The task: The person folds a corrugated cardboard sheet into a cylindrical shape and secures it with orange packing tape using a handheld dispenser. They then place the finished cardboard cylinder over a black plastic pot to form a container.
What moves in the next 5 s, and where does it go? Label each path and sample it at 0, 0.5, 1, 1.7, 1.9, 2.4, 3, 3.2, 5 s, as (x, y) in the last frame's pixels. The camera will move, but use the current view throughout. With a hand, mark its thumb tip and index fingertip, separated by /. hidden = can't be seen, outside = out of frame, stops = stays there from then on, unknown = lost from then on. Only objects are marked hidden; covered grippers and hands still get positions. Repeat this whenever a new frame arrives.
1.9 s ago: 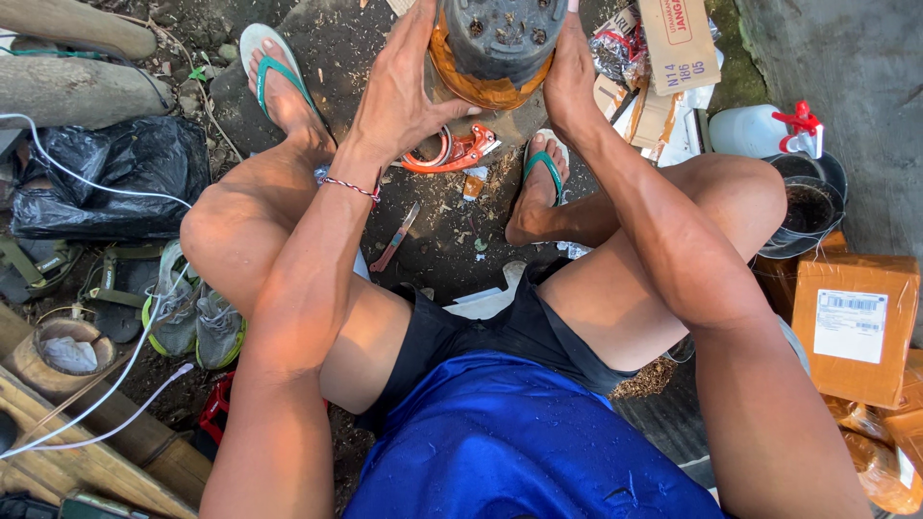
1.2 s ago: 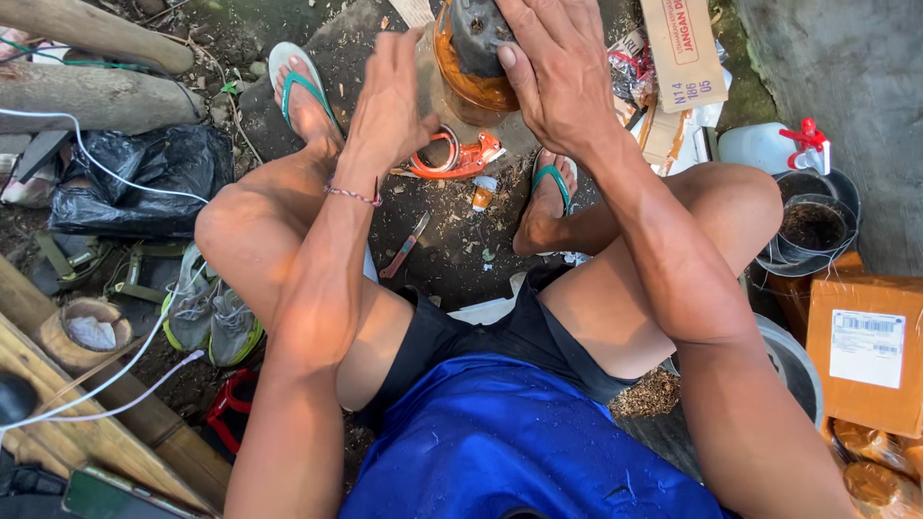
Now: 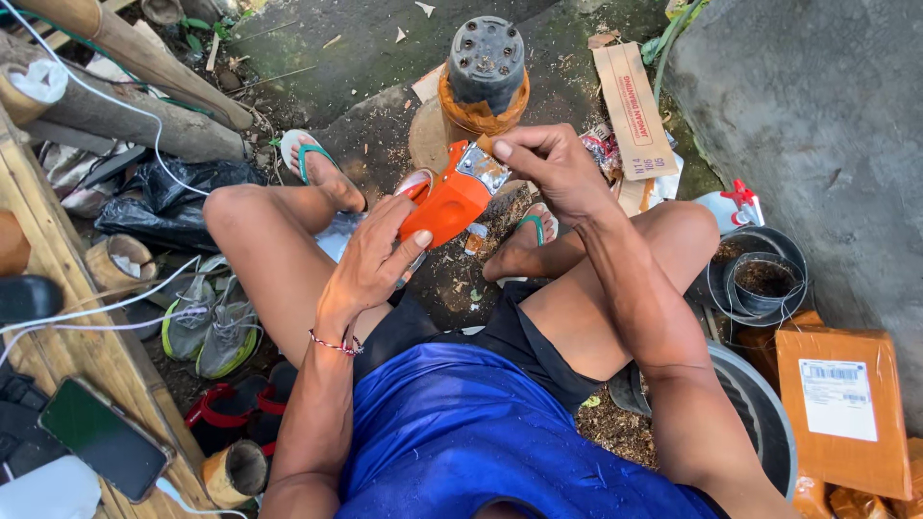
orange tape dispenser: (450, 199) (298, 103) (352, 123) (404, 136) (403, 136) (411, 139) (398, 175) (424, 155) (430, 46)
taped black plastic pot container: (485, 75) (485, 75) (485, 75) (485, 75) (485, 75) (485, 75) (453, 93) (487, 80) (483, 91)
left hand: (428, 233)/(418, 215) (273, 126)/(289, 121) (348, 129)/(351, 134) (389, 132)/(409, 136) (389, 131)/(409, 131) (401, 140)/(409, 152) (401, 173)/(392, 197) (426, 163)/(410, 183) (412, 16)/(424, 30)

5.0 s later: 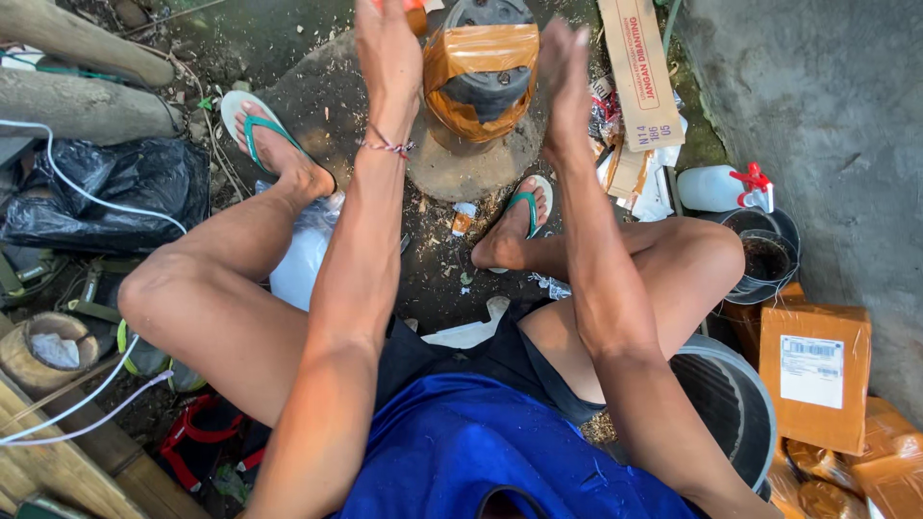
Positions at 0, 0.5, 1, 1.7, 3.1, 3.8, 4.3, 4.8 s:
orange tape dispenser: (412, 13) (379, 43) (346, 73) (365, 24) (312, 98) (307, 73) (372, 109) (365, 108)
right hand: (591, 14)/outside outside outside (605, 47)/(561, 6) unknown

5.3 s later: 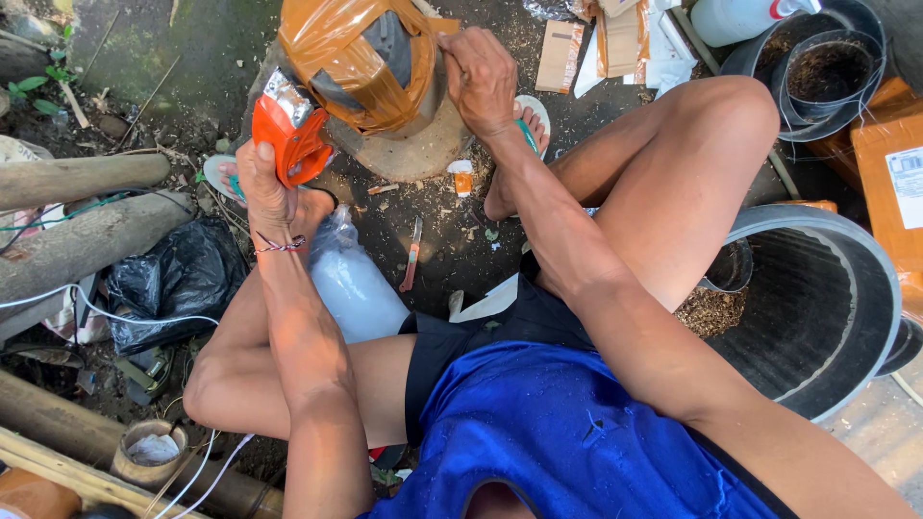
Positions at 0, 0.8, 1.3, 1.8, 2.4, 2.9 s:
orange tape dispenser: (290, 133) (296, 135) (310, 131) (339, 136) (353, 125) (340, 126)
taped black plastic pot container: (361, 61) (361, 61) (361, 61) (390, 35) (418, 12) (437, 9)
left hand: (260, 152)/(294, 115) (260, 147)/(306, 133) (280, 144)/(323, 114) (326, 143)/(345, 149) (361, 121)/(331, 140) (328, 107)/(309, 124)
right hand: (441, 38)/(437, 34) (424, 89)/(415, 37) (476, 13)/(450, 46) unknown

